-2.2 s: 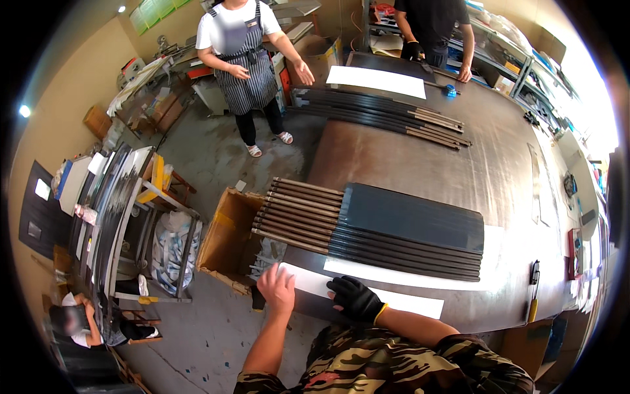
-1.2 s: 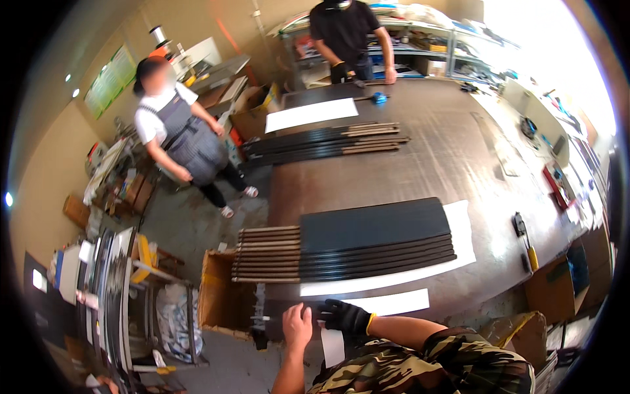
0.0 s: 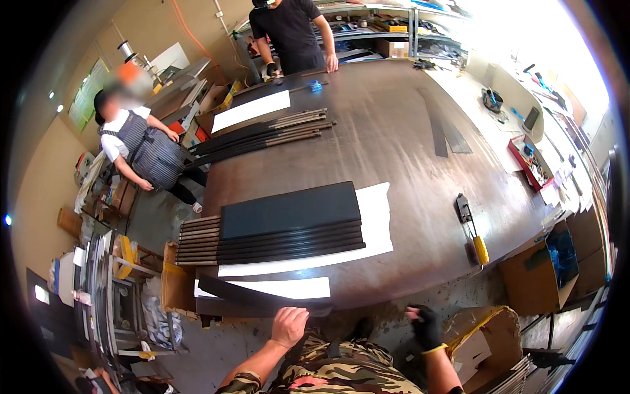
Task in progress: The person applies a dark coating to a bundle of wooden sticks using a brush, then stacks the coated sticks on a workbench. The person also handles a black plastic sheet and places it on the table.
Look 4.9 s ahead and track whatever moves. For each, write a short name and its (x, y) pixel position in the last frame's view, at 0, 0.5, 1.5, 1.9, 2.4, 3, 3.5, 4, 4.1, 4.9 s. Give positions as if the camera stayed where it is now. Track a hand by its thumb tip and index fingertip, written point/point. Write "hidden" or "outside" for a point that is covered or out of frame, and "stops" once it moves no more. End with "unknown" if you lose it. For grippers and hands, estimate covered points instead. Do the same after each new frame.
black plastic strip: (259, 298) (256, 303) (286, 240) (298, 233) (296, 239) (295, 239) (297, 235) (296, 234) (297, 235) (295, 228)
left hand: (308, 316)/(308, 313) (287, 328)/(288, 317) (210, 252)/(212, 251) (229, 239)/(227, 239) (221, 239)/(220, 239) (226, 243)/(223, 241) (230, 245)/(224, 241) (231, 247)/(225, 243) (230, 247)/(225, 243) (212, 287)/(201, 281)
right hand: (411, 317)/(414, 308) (313, 302)/(311, 296) (375, 227)/(379, 225) (382, 223)/(385, 224) (379, 235)/(378, 230) (380, 229)/(381, 231) (382, 228)/(384, 230) unknown

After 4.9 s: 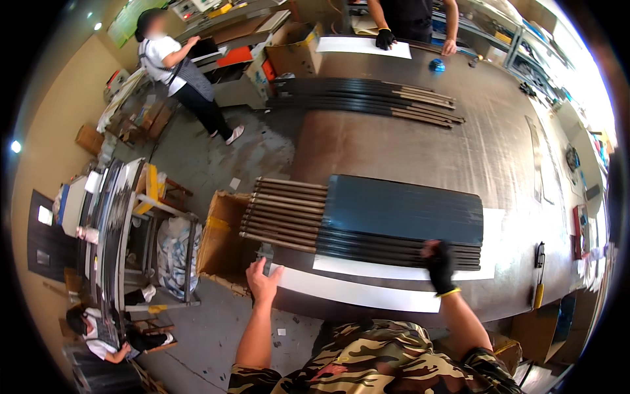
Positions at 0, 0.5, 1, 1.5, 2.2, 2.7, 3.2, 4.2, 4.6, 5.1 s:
white backing paper strip: (354, 293) (354, 293) (354, 293) (365, 294) (502, 372) (501, 382) hidden hidden hidden hidden
black plastic strip: hidden hidden hidden (295, 282) (376, 295) (387, 309) (396, 333) (411, 247) (410, 238) (406, 242)
left hand: (279, 269)/(264, 259) (282, 271)/(276, 267) (275, 265)/(272, 264) (339, 327)/(336, 325) (373, 309)/(368, 282) (403, 330)/(407, 326) (382, 341)/(386, 324) (311, 233)/(308, 230) (313, 227)/(308, 226) (307, 225)/(303, 223)
right hand: (427, 255)/(429, 250) (329, 301)/(325, 292) (327, 298)/(325, 290) (330, 309)/(313, 296) (502, 382)/(498, 380) (482, 339)/(486, 331) (450, 335)/(451, 329) (486, 247)/(488, 247) (477, 252)/(476, 251) (472, 258)/(471, 252)

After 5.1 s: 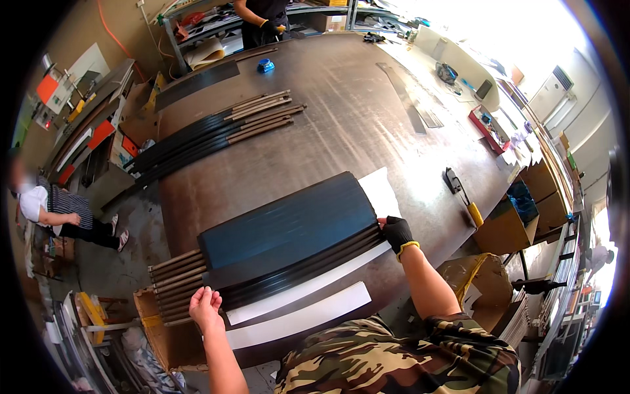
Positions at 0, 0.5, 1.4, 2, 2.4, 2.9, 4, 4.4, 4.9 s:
left hand: (207, 289)/(203, 288) (215, 288)/(209, 287) (213, 292)/(203, 293) (218, 334)/(205, 333) (225, 341)/(217, 340) (216, 334)/(203, 331) (228, 339)/(214, 335) (217, 339)/(206, 334) (224, 338)/(212, 333)
right hand: (380, 227)/(377, 221) (379, 219)/(381, 221) (380, 217)/(383, 219) (267, 345)/(257, 338) stops

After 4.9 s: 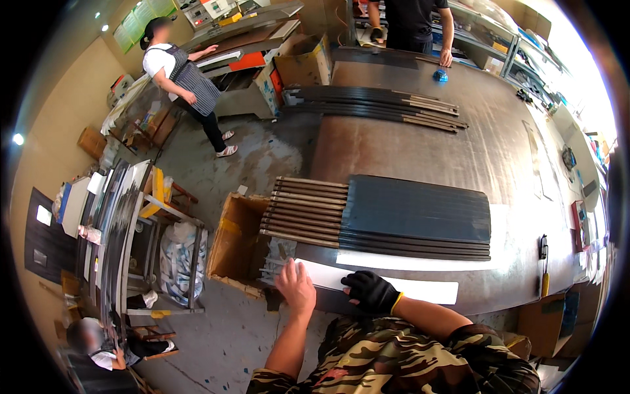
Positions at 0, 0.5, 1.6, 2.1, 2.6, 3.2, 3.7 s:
white backing paper strip: (374, 284) (374, 284) (520, 367) (502, 349) stops
black plastic strip: hidden hidden (396, 290) (407, 300) (406, 310) (399, 285) (423, 236)
left hand: (306, 275)/(299, 263) (297, 263)/(294, 260) (416, 310)/(420, 283) (436, 319)/(441, 315) (394, 318)/(407, 304) (306, 280)/(307, 279) (340, 227)/(335, 227)
right hand: (354, 300)/(347, 288) (354, 300)/(345, 288) (497, 373)/(504, 369) (485, 326)/(491, 313) (470, 317)/(472, 316) (472, 291)/(471, 287) (490, 242)/(491, 243)

